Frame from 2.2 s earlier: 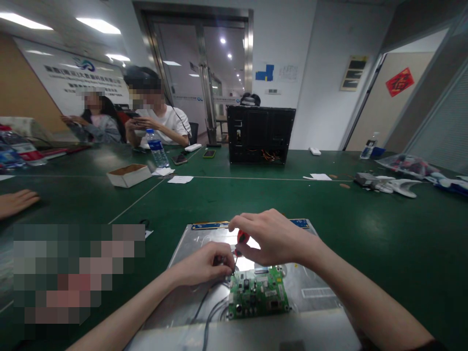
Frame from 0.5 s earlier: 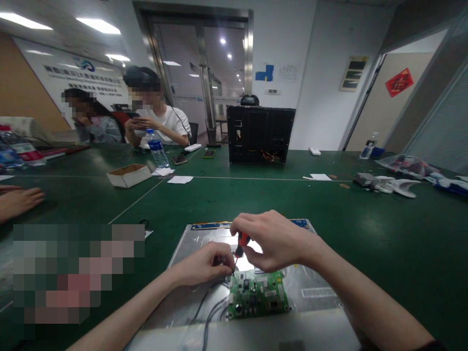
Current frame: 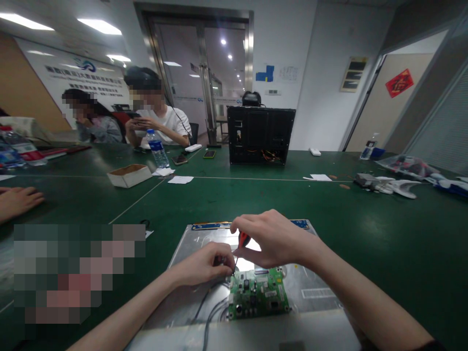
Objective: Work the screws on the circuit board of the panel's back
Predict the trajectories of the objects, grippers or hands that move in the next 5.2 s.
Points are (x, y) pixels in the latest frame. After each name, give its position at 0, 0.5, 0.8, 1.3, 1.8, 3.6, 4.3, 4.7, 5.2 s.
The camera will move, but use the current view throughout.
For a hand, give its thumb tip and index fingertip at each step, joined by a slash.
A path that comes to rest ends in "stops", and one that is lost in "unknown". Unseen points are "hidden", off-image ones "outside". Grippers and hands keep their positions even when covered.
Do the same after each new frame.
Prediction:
right hand: (239, 251)/(236, 241) (237, 250)/(233, 239) (244, 252)/(233, 240) (242, 256)/(231, 242) (238, 250)/(231, 240) outside (235, 243)/(233, 232) (231, 246)/(231, 234) (232, 248)/(232, 238)

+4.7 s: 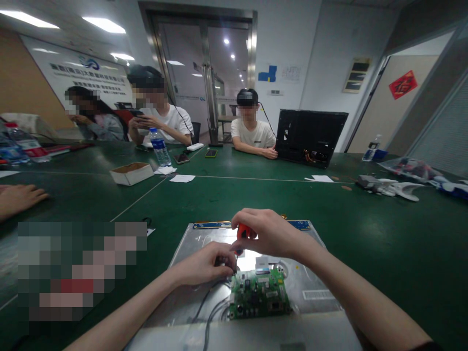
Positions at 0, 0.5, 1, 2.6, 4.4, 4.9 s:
left hand: (232, 275)/(234, 275) (230, 274)/(233, 275) (231, 274)/(235, 274) (232, 274)/(234, 275) (165, 219)/(165, 218) (227, 276)/(233, 276)
right hand: (232, 245)/(232, 234) (233, 247)/(233, 237) (233, 246)/(241, 236) (236, 249)/(239, 242) (235, 251)/(239, 242) (238, 250)/(235, 235)

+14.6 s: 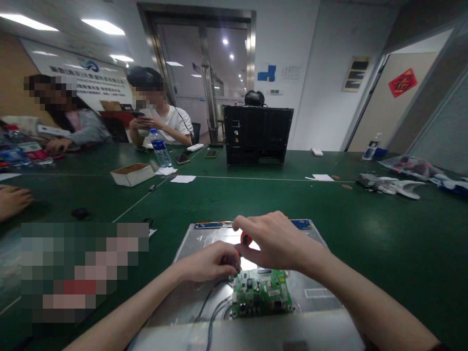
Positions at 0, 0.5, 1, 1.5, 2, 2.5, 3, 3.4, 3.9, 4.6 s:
right hand: (241, 245)/(238, 237) (245, 247)/(238, 237) (237, 250)/(241, 239) (240, 247)/(239, 239) (247, 250)/(238, 239) (239, 250)/(237, 238) (240, 247)/(237, 238) (246, 250)/(236, 240) (245, 253)/(235, 241) (241, 248)/(237, 239)

